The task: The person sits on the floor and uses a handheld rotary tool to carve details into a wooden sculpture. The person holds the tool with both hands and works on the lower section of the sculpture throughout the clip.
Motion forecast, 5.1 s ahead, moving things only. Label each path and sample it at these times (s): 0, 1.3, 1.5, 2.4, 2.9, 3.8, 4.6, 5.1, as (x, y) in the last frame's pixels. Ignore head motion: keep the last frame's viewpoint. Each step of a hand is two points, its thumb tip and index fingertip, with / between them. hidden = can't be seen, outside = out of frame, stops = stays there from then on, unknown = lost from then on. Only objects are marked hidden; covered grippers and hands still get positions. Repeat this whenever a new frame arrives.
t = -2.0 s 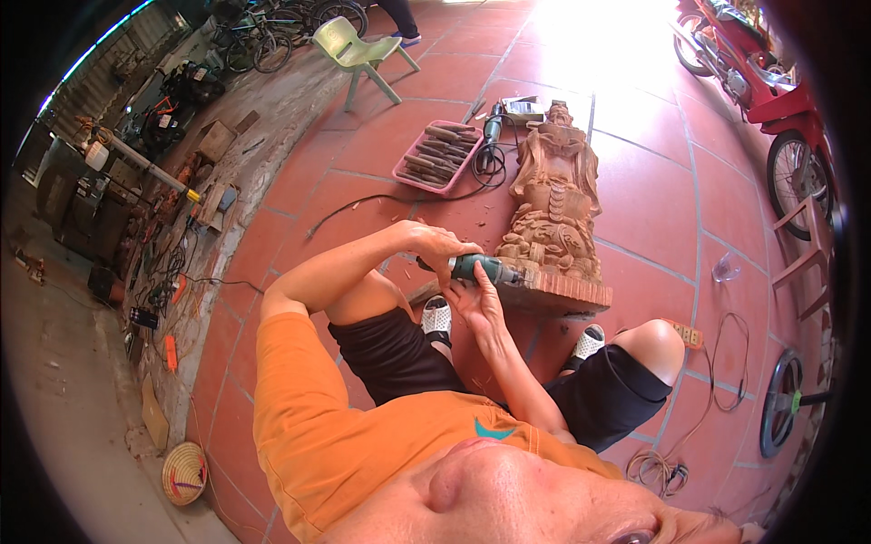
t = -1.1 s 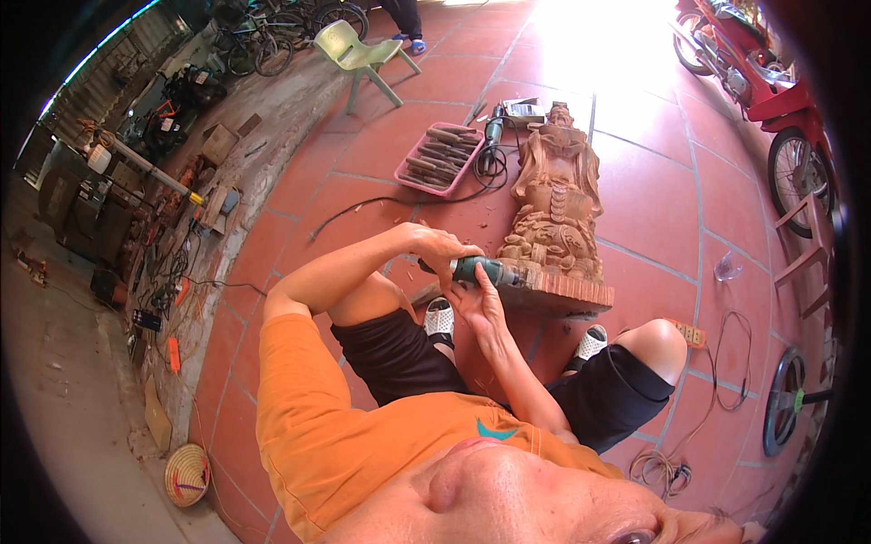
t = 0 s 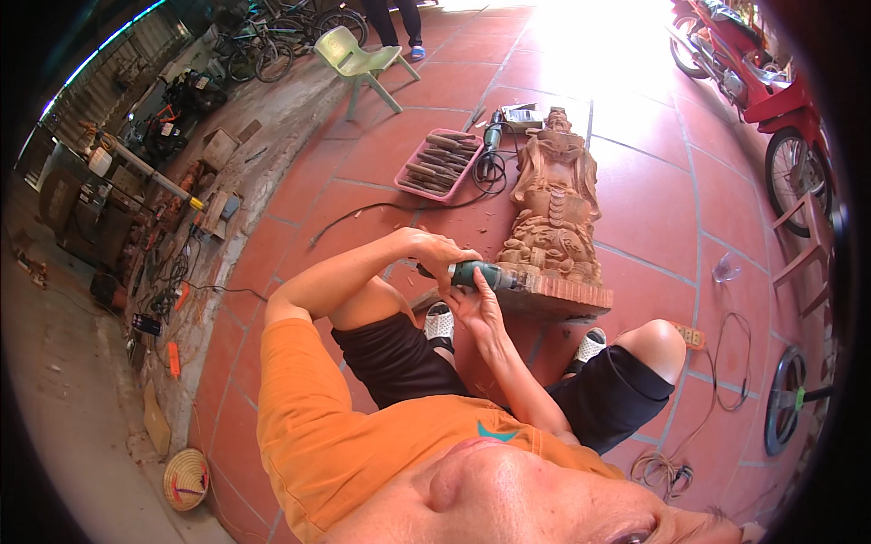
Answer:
green electric rotary carving drill: (479, 276) (477, 275) (476, 276) (476, 272) (477, 270) (482, 271) (486, 264) (494, 257)
left hand: (447, 303)/(478, 261) (445, 300)/(476, 262) (445, 305)/(474, 266) (447, 296)/(483, 259) (448, 296)/(482, 259) (451, 299)/(479, 258) (454, 291)/(487, 250) (460, 283)/(497, 244)
right hand: (477, 271)/(465, 266) (475, 271)/(461, 265) (473, 272)/(459, 267) (474, 268)/(464, 263) (476, 267)/(465, 260) (478, 266)/(466, 260) (480, 259)/(471, 251) (487, 256)/(481, 247)

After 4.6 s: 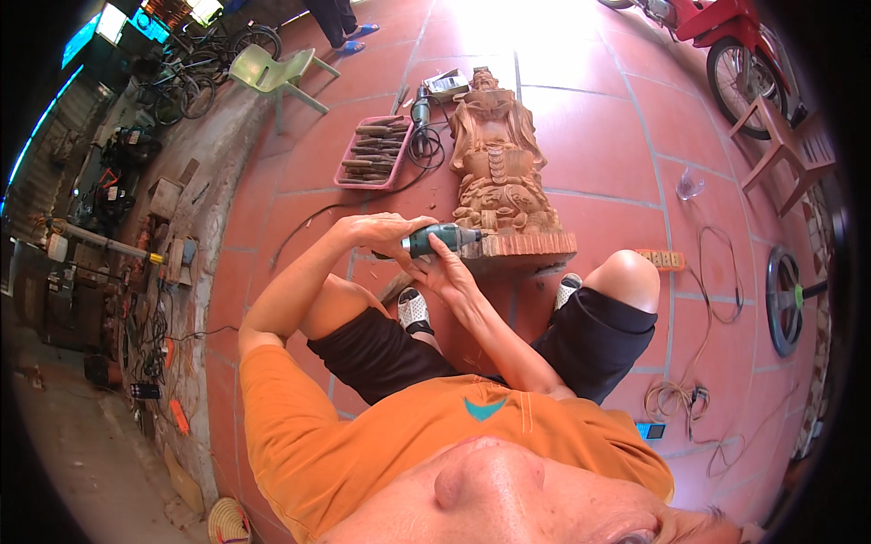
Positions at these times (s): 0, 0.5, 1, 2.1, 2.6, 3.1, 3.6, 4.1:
right hand: (430, 236)/(421, 231) (435, 231)/(428, 224) (429, 239)/(424, 230) (426, 243)/(419, 236) (420, 249)/(409, 244) stops

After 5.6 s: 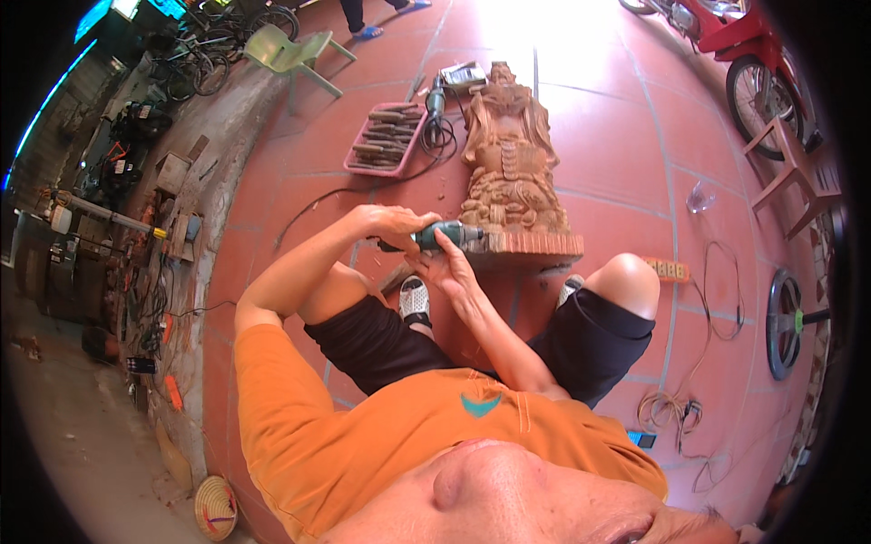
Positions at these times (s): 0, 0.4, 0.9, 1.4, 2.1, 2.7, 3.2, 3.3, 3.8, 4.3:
left hand: (411, 256)/(438, 221) (412, 258)/(437, 222) (412, 260)/(437, 225) (407, 257)/(432, 220) (407, 259)/(431, 223) (406, 259)/(432, 225) (410, 263)/(429, 227) (410, 264)/(428, 227) (403, 267)/(431, 228) (399, 268)/(428, 231)
right hand: (437, 232)/(426, 226) (436, 233)/(427, 226) (433, 233)/(423, 229) (431, 233)/(420, 226) (430, 235)/(419, 229) (432, 235)/(421, 231) (431, 237)/(421, 232) (430, 237)/(421, 233) (429, 235)/(417, 232) (423, 243)/(413, 237)

